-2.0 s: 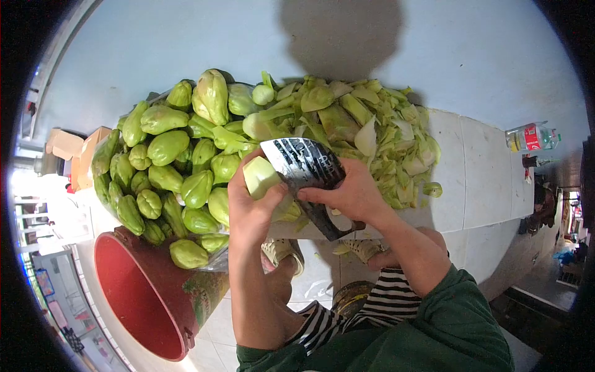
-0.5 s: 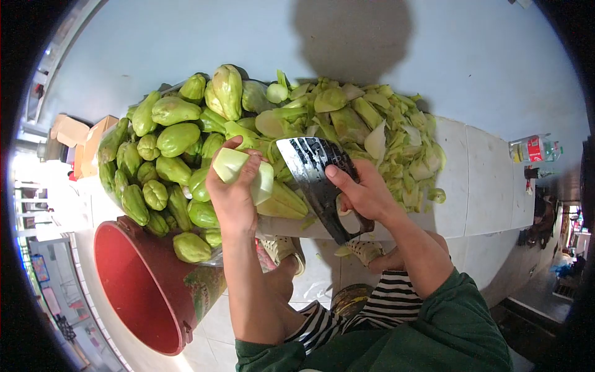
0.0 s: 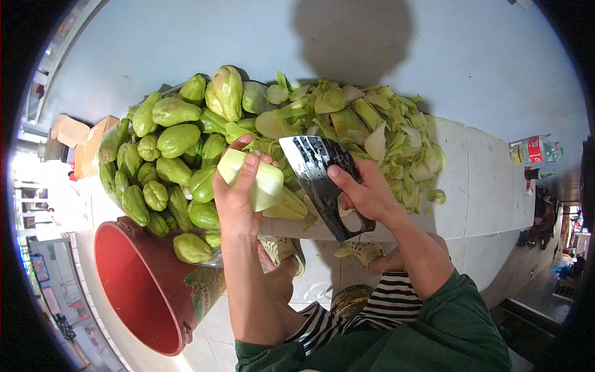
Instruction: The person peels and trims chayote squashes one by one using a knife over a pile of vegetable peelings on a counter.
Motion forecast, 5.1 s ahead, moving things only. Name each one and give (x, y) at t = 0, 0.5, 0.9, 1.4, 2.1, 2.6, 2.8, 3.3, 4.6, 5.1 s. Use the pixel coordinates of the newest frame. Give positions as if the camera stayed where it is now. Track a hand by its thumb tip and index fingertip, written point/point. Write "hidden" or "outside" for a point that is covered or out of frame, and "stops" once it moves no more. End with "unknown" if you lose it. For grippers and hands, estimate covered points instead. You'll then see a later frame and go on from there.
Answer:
dark cleaver knife: (322, 179) (321, 191) (337, 172) (347, 152) (347, 162) (365, 163) (377, 156) (425, 118) (438, 114) (418, 113)
pale peeled chayote: (250, 179) (253, 176) (249, 179) (242, 187) (217, 204) (143, 278) hidden hidden hidden hidden
large green chayote: hidden hidden hidden hidden (236, 174) (236, 174) (236, 174) (236, 174) (288, 166) (282, 175)
left hand: (255, 155)/(251, 138) (280, 165)/(257, 141) (255, 153)/(250, 143) (211, 160)/(239, 151) (201, 201)/(214, 180) (142, 281)/(135, 272) (149, 270)/(154, 265) (202, 221)/(185, 210) (291, 174)/(280, 161) (280, 191)/(267, 172)
right hand: (330, 169)/(332, 183) (327, 179)/(332, 196) (346, 164)/(343, 183) (354, 145)/(360, 150) (354, 161)/(366, 166) (370, 159)/(380, 163) (382, 154)/(391, 160) (410, 138)/(426, 118) (430, 134)/(435, 116) (411, 139)/(418, 119)

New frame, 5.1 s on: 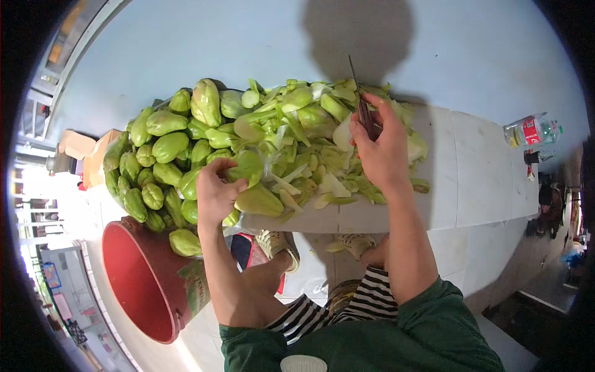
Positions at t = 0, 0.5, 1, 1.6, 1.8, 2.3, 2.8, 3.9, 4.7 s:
dark cleaver knife: (360, 98) (338, 106) (332, 108) (276, 134) (254, 155) (230, 173) (229, 199) (245, 195) (246, 190)
large green chayote: (244, 169) (245, 164) (241, 152) (203, 168) (200, 170) (196, 180) (204, 169) stops
left hand: (243, 184)/(234, 168) (229, 200)/(224, 176) (217, 150)/(229, 130) (223, 175)/(203, 160) (219, 177)/(202, 159) (197, 187)/(199, 165) (207, 181)/(202, 160) (217, 179)/(209, 156) (218, 187)/(206, 163)
right hand: (355, 124)/(362, 104) (336, 132)/(342, 110) (332, 136)/(339, 116) (288, 165)/(291, 141) (271, 179)/(272, 154) (257, 202)/(251, 178) (264, 215)/(249, 198) (277, 204)/(267, 192) (275, 198)/(268, 187)

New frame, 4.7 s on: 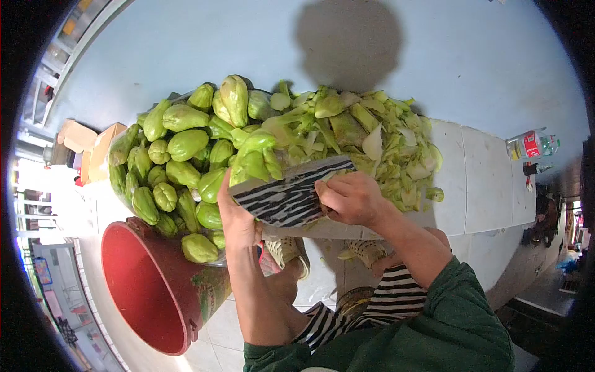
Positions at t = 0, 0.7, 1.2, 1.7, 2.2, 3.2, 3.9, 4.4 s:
dark cleaver knife: (293, 193) (302, 173) (307, 135) (307, 144) (288, 200) (294, 188) (299, 178) (317, 138)
large green chayote: (255, 168) (254, 187) (254, 181) (262, 176) (262, 169) (262, 164) (265, 183) (264, 177)
left hand: (267, 189)/(246, 163) (271, 195)/(253, 164) (262, 191)/(250, 163) (274, 186)/(259, 158) (267, 175)/(254, 151) (269, 179)/(254, 157) (281, 194)/(260, 161) (274, 189)/(258, 160)
right hand: (322, 203)/(319, 191) (326, 188)/(324, 177) (336, 170)/(339, 157) (332, 170)/(337, 160) (319, 202)/(316, 190) (324, 188)/(324, 183) (321, 193)/(319, 185) (338, 164)/(342, 151)

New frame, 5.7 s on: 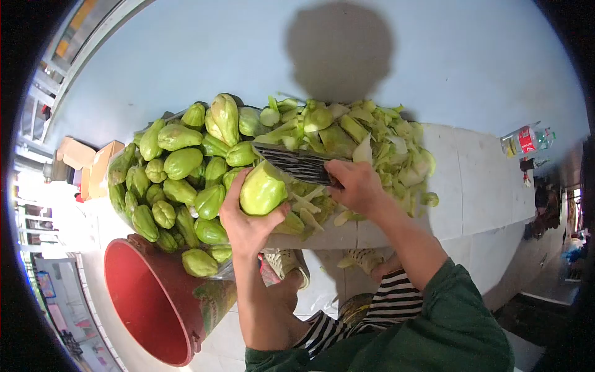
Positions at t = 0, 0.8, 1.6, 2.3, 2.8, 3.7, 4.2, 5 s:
dark cleaver knife: (299, 166) (297, 180) (283, 228) (296, 165) (300, 168) (298, 193) (295, 215) (299, 189)
large green chayote: (263, 189) (249, 192) (262, 189) (252, 198) (225, 203) (252, 202) (246, 212) (248, 193)
left hand: (283, 205)/(255, 172) (276, 205)/(247, 174) (279, 195)/(245, 171) (280, 218)/(251, 181) (224, 216)/(225, 177) (238, 219)/(249, 181) (231, 235)/(242, 184) (276, 209)/(252, 173)
right hand: (330, 184)/(329, 168) (321, 197)/(322, 177) (311, 217)/(306, 213) (323, 182)/(326, 173) (324, 189)/(324, 175) (321, 196)/(320, 186) (320, 205)/(319, 200) (327, 198)/(324, 184)

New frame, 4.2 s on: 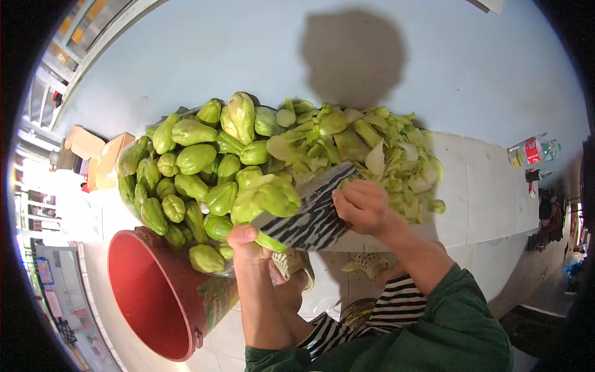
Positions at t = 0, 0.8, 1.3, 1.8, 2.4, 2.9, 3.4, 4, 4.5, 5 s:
dark cleaver knife: (311, 214) (315, 189) (302, 211) (303, 207) (294, 220) (326, 177) (318, 176) (281, 227) (280, 210) (278, 210)
large green chayote: (263, 208) (266, 190) (279, 185) (280, 183) (282, 190) (273, 191) (242, 196) (249, 194) (244, 186) (252, 184)
left hand: (248, 230)/(260, 181) (294, 207)/(271, 171) (292, 191)/(269, 169) (295, 191)/(272, 170) (293, 203)/(267, 176) (293, 205)/(275, 179) (208, 195)/(237, 169) (216, 200)/(248, 170) (213, 195)/(245, 168) (223, 192)/(251, 169)
right hand: (336, 205)/(335, 200) (342, 199)/(340, 185) (333, 211)/(326, 200) (334, 208)/(328, 198) (332, 210)/(326, 203) (343, 190)/(346, 179) (337, 194)/(342, 183) (305, 234)/(295, 212) (303, 215)/(281, 195) (301, 218)/(279, 196)

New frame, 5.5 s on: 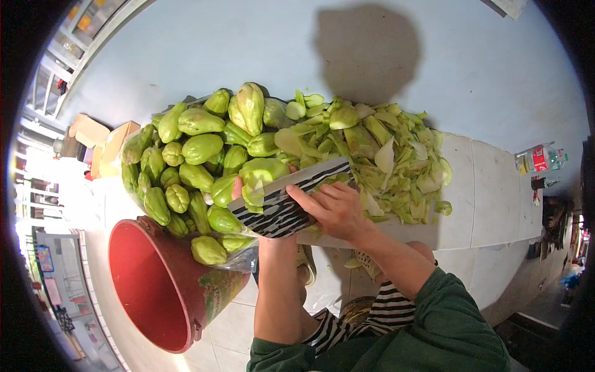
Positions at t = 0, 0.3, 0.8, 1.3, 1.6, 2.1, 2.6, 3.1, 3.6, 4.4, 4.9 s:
dark cleaver knife: (286, 202) (292, 197) (303, 182) (294, 199) (298, 195) (295, 197) (300, 192) (305, 169) (291, 203) (304, 188) (297, 198)
large green chayote: (262, 177) (259, 177) (253, 188) (253, 185) (243, 189) (246, 188) (256, 189) (250, 187) (252, 178) (250, 189) (250, 189)
left hand: (234, 183)/(261, 163) (232, 185)/(255, 169) (225, 183)/(243, 167) (226, 185)/(248, 166) (218, 185)/(236, 166) (223, 184)/(240, 165) (228, 182)/(246, 164) (217, 188)/(238, 160) (225, 183)/(249, 165) (220, 187)/(235, 160) (225, 186)/(239, 158)
right hand: (308, 211)/(291, 187) (315, 205)/(297, 180) (319, 197)/(304, 168) (316, 205)/(300, 179) (319, 203)/(301, 175) (320, 208)/(302, 178) (318, 204)/(307, 171) (330, 191)/(319, 162) (319, 211)/(303, 178) (327, 196)/(311, 167) (329, 203)/(309, 175)

